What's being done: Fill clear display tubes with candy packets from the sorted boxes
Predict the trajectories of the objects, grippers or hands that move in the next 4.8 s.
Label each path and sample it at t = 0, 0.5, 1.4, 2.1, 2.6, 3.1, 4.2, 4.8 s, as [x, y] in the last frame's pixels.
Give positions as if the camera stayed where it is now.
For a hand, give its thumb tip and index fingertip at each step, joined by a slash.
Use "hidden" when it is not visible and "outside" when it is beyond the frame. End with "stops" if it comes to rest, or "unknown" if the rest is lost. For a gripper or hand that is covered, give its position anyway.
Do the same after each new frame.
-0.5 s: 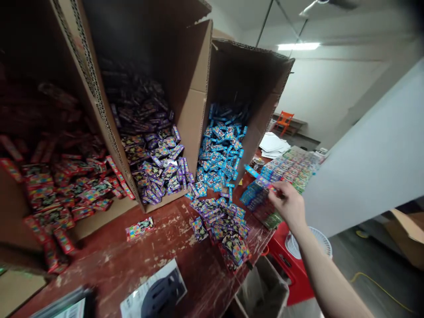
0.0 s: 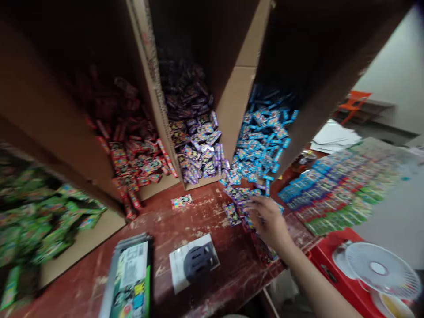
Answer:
clear display pack with green printed card: [131, 284] [120, 300] outside outside [171, 291] [161, 269] hidden [170, 294]
blue candy packet: hidden hidden hidden hidden hidden hidden [235, 179] [182, 219]
right hand: [251, 211]/[245, 205] [116, 269]/[117, 251] [117, 297]/[122, 287] [164, 261]/[163, 272] [179, 244]/[188, 254] [178, 305]/[178, 293] [236, 173]/[236, 175] [183, 223]/[181, 202]

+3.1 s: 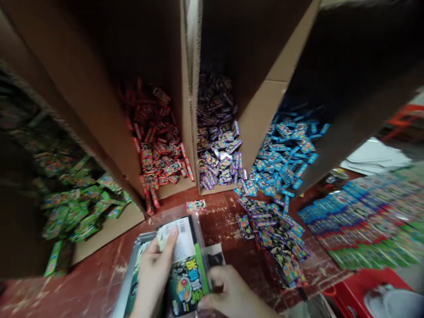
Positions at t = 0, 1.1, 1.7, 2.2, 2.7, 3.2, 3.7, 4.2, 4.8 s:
clear display pack with green printed card: [184, 267] hidden [192, 294] [199, 292] [199, 298] [185, 298] [174, 281] [180, 286] [189, 293]
blue candy packet: hidden [256, 189] [205, 223] [211, 219] [215, 240] hidden hidden hidden hidden
purple candy packet: hidden hidden hidden hidden hidden hidden [209, 182] [217, 195] [194, 224]
right hand: [195, 308]/[195, 295] [257, 184]/[258, 186] [206, 226]/[205, 206] [214, 220]/[215, 197] [220, 239]/[213, 228] [204, 227]/[202, 229] [212, 187]/[210, 180] [217, 195]/[218, 184] [198, 228]/[195, 210]

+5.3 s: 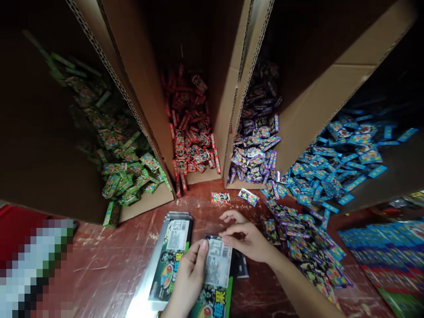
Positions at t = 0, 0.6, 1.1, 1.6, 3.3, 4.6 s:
clear display pack with green printed card: [213, 281] [195, 266] [203, 270] [209, 277] [187, 260] [202, 290]
red candy packet: [221, 199] [221, 199] [234, 215] [217, 206] hidden hidden
green candy packet: hidden hidden hidden hidden [140, 204] [207, 243]
left hand: [209, 243]/[215, 247] [181, 235]/[188, 233] [195, 235]/[199, 234] [203, 240]/[209, 241] [176, 246]/[187, 246] [199, 250]/[198, 237]
right hand: [222, 242]/[219, 242] [221, 204]/[219, 194] [232, 218]/[238, 209] [224, 203]/[222, 191] [140, 205]/[143, 198] [207, 249]/[201, 240]

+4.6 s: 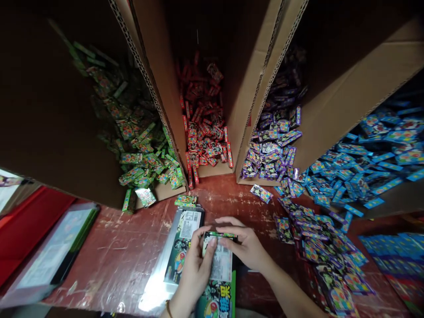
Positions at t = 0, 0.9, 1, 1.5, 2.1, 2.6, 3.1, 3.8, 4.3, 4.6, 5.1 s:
clear display pack with green printed card: [217, 278] [216, 284] [214, 285] [213, 291] [218, 291] [211, 289] [213, 281] [205, 252] [216, 281] stops
left hand: [213, 240]/[211, 228] [207, 243]/[206, 235] [204, 245]/[203, 240] [202, 243]/[203, 237] [210, 242]/[211, 247] [201, 250]/[199, 250] [207, 241]/[203, 237] [198, 215]/[194, 212] [217, 238]/[215, 236] stops
right hand: [222, 241]/[216, 231] [226, 242]/[230, 228] [221, 244]/[221, 239] [216, 240]/[215, 236] [226, 241]/[222, 239] [214, 247]/[209, 242] [218, 254]/[217, 233] [218, 292]/[222, 254] [239, 234]/[236, 232] [241, 231]/[238, 235] [236, 232]/[232, 210]

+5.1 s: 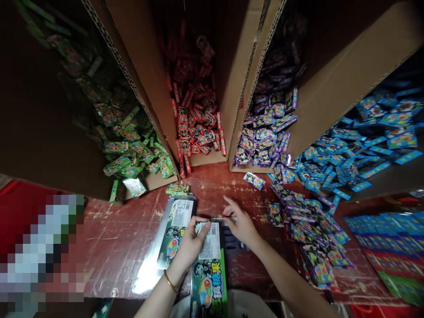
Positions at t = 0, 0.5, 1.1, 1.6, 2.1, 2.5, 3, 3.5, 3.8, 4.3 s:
clear display pack with green printed card: [208, 265] [207, 266] [211, 270] [220, 254] [209, 255] [221, 264] [226, 267] [227, 271] stops
left hand: [209, 223]/[207, 223] [210, 223]/[207, 223] [220, 233]/[211, 224] [211, 264]/[206, 245] [193, 216]/[179, 205] [214, 234]/[197, 217] [219, 226]/[217, 225] [225, 235]/[223, 231] [219, 225]/[224, 228] [232, 236]/[226, 229]
right hand: [227, 218]/[224, 198] [228, 216]/[230, 198] [213, 228]/[210, 202] [235, 220]/[234, 190] [239, 258]/[243, 214] [235, 237]/[245, 217] [239, 233]/[247, 216] [236, 230]/[248, 207] [240, 223]/[243, 202] [238, 216]/[239, 218]

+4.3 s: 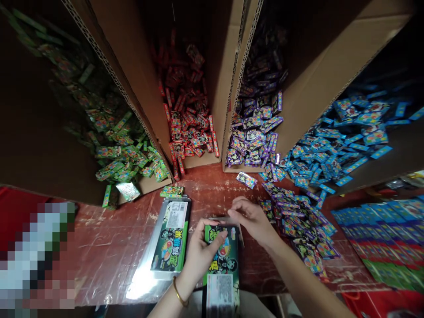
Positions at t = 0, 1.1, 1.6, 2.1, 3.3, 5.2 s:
clear display pack with green printed card: [222, 267] [214, 239] outside hidden hidden hidden
clear display pack with green printed card: [171, 236] [171, 236] [171, 236] hidden [180, 266] [211, 233]
right hand: [229, 213]/[231, 216] [221, 225]/[215, 223] outside [239, 214]/[233, 209] [188, 218]/[190, 216] [218, 216]/[212, 222]

